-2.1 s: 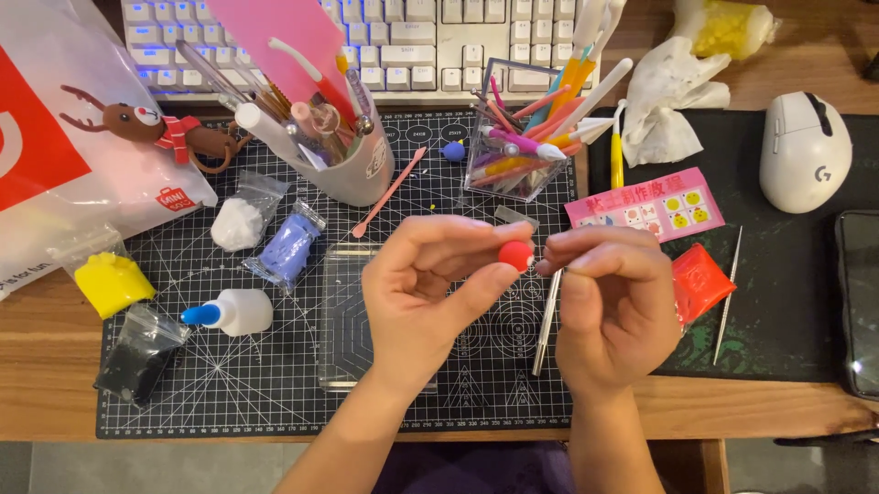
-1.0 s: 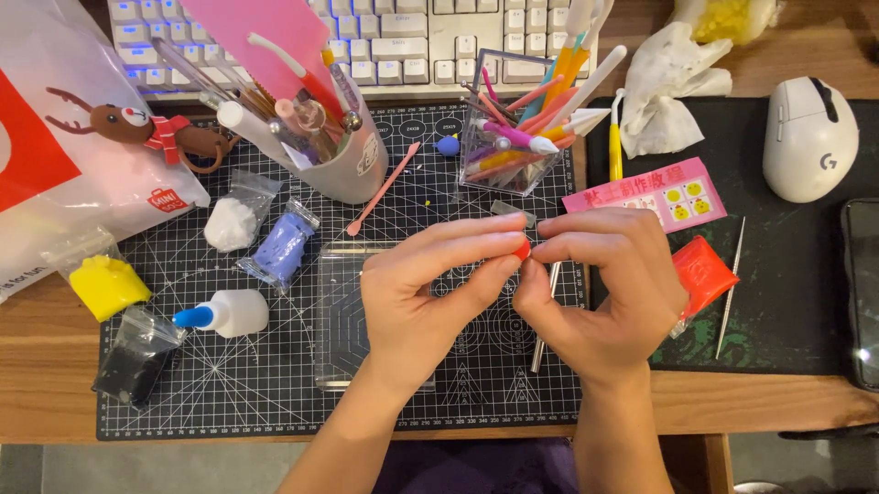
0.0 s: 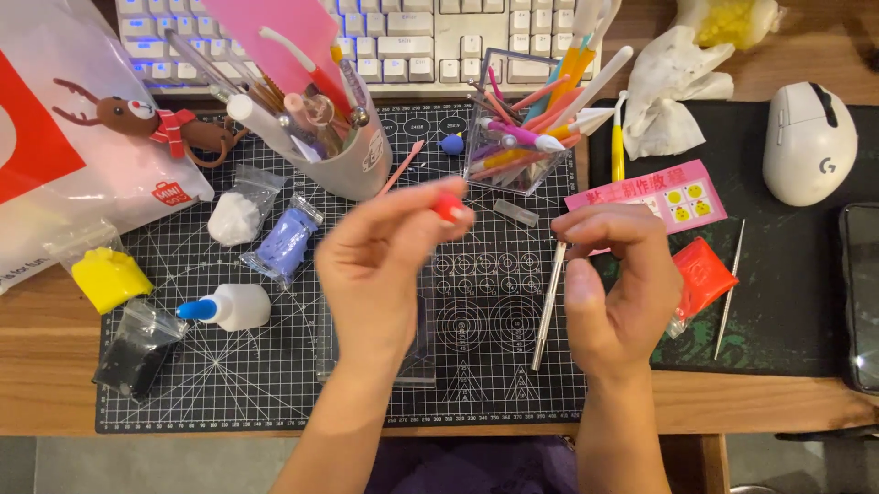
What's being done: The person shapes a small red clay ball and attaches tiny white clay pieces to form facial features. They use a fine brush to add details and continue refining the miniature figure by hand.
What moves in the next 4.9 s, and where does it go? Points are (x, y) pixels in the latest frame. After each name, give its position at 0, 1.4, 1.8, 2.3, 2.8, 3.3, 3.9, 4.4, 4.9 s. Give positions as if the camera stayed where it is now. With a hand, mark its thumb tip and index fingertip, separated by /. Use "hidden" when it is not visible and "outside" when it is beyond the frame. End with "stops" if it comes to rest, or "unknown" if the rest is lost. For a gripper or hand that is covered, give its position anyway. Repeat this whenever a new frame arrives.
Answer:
small red clay ball with white eyes: (448, 209) (333, 270) (339, 273) (398, 287) (402, 290) (399, 304) (394, 326) stops
left hand: (435, 215)/(439, 194) (334, 288)/(326, 267) (344, 286)/(336, 260) (402, 298)/(410, 273) (406, 298)/(407, 272) (419, 337)/(412, 312) (472, 444)/(468, 439) (476, 444)/(481, 448) (476, 430)/(475, 441)
right hand: (580, 258)/(578, 237) (435, 283)/(440, 276) (494, 255)/(491, 269) (496, 260)/(485, 268) (494, 268)/(491, 279) (485, 282)/(491, 294) (491, 399)/(493, 398) (504, 417)/(505, 412) (498, 403)/(495, 404)

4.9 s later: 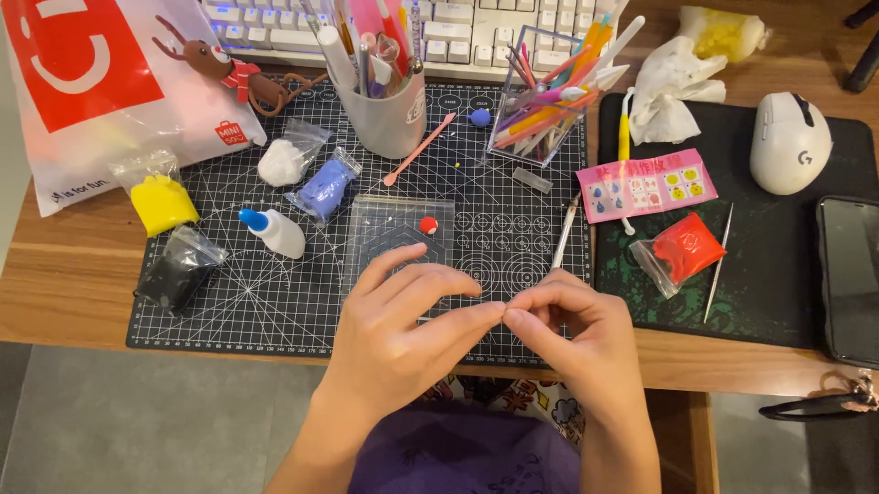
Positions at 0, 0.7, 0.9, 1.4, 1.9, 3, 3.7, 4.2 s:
left hand: (495, 306)/(495, 312) (479, 314)/(472, 319) (479, 314)/(471, 321) (480, 313)/(486, 308) (494, 319)/(496, 313) (498, 314)/(495, 308) (432, 270)/(443, 277) (447, 279)/(450, 277)
right hand: (510, 313)/(507, 315) (490, 317)/(488, 322) (492, 318)/(490, 327) (508, 311)/(504, 317) (508, 319)/(505, 319) (517, 312)/(520, 323) (562, 281)/(561, 277) (560, 278)/(561, 283)

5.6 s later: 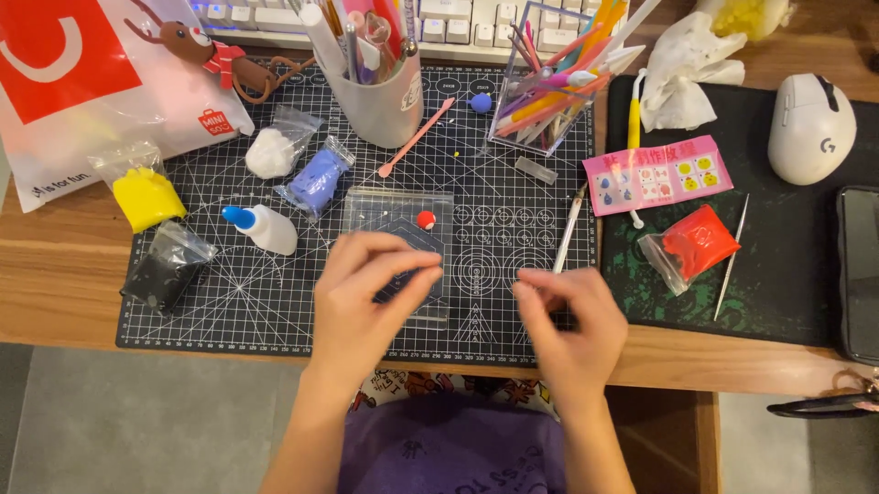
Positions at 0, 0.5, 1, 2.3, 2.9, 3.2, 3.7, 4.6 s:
left hand: (437, 266)/(438, 260) (494, 306)/(492, 289) (505, 223)/(514, 222) (523, 211)/(520, 204) (421, 246)/(422, 245) (423, 247)/(423, 244) (419, 243)/(421, 243) (443, 234)/(439, 214)
right hand: (515, 281)/(522, 271) (516, 304)/(529, 301) (536, 227)/(527, 227) (540, 211)/(544, 210) (545, 210)/(544, 212) (547, 215)/(541, 214) (581, 199)/(555, 203) (545, 219)/(547, 214)

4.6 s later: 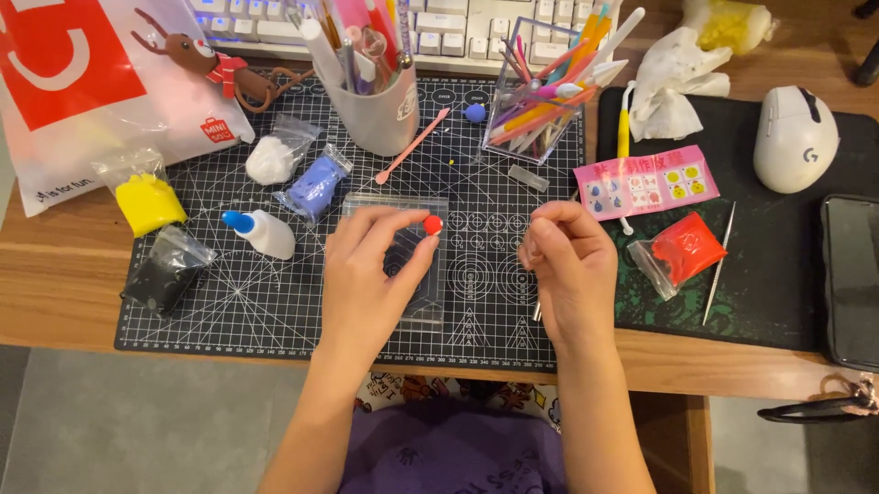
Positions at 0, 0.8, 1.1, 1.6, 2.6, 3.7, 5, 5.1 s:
small red clay ball with white eyes: (431, 225) (421, 229) (429, 235) (464, 255) (491, 264) (491, 267) (490, 289) (491, 292)
left hand: (435, 236)/(430, 217) (417, 241)/(410, 223) (429, 246)/(421, 227) (453, 264)/(453, 248) (456, 275)/(456, 277) (395, 258)/(398, 278) (480, 306)/(484, 269) (483, 311)/(487, 271)
right hand: (534, 223)/(536, 218) (475, 232)/(483, 220) (446, 241)/(453, 234) (470, 263)/(485, 264) (503, 272)/(515, 273) (505, 273)/(514, 270) (500, 305)/(513, 298) (500, 306)/(516, 300)

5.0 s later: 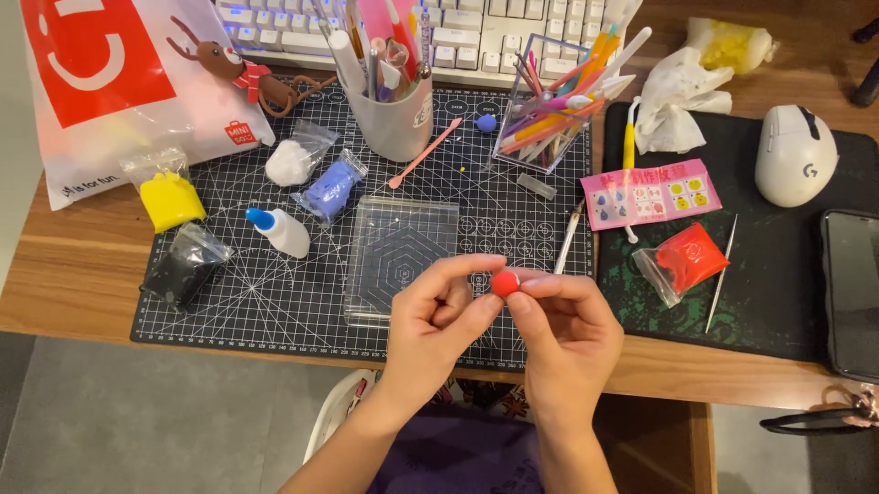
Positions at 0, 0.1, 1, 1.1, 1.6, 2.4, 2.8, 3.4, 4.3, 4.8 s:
left hand: (495, 298)/(499, 262) (497, 302)/(502, 264) (490, 291)/(521, 290) (492, 292)/(527, 291) (494, 292)/(525, 287) (493, 287)/(525, 287) (502, 295)/(534, 291) (496, 284)/(527, 279) stops
right hand: (513, 297)/(526, 291) (514, 298)/(529, 293) (566, 305)/(569, 307) (569, 303)/(569, 301) (579, 278)/(561, 283) (590, 279)/(563, 285) (590, 284)/(566, 289) (589, 276)/(537, 263) (584, 308)/(562, 321) (568, 313)/(560, 309)

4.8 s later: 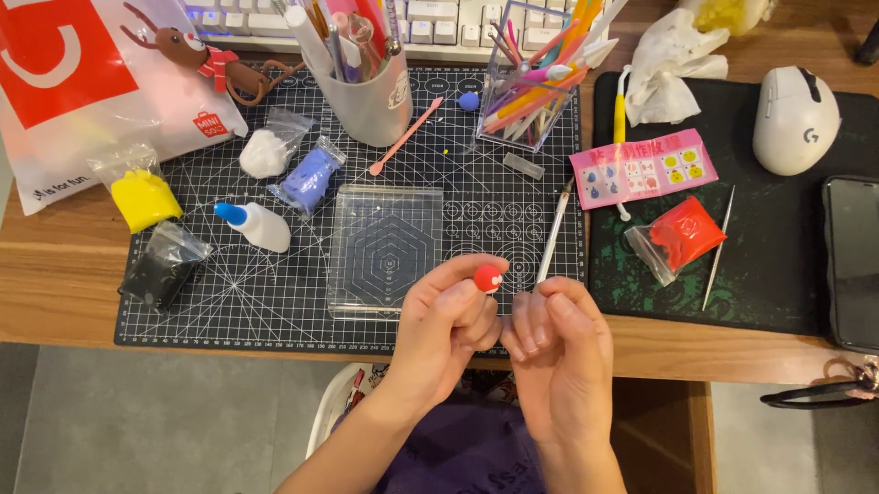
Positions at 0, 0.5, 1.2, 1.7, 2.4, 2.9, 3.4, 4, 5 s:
small red clay ball with white eyes: (488, 279) (487, 280) (505, 306) (512, 311) (467, 240) (417, 222) (456, 250) (483, 271) (401, 239)
left hand: (479, 284)/(507, 267) (477, 286)/(507, 269) (495, 307)/(524, 295) (500, 310)/(531, 301) (459, 248)/(483, 233) (402, 225)/(433, 219) (454, 248)/(482, 247) (477, 274)/(514, 267) (397, 241)/(422, 231)
right hand: (553, 299)/(544, 295) (553, 309)/(542, 289) (528, 330)/(533, 317) (530, 329)/(540, 306) (579, 253)/(566, 242) (628, 253)/(612, 246) (479, 287)/(481, 279) (476, 290)/(487, 285) (608, 279)/(608, 287)

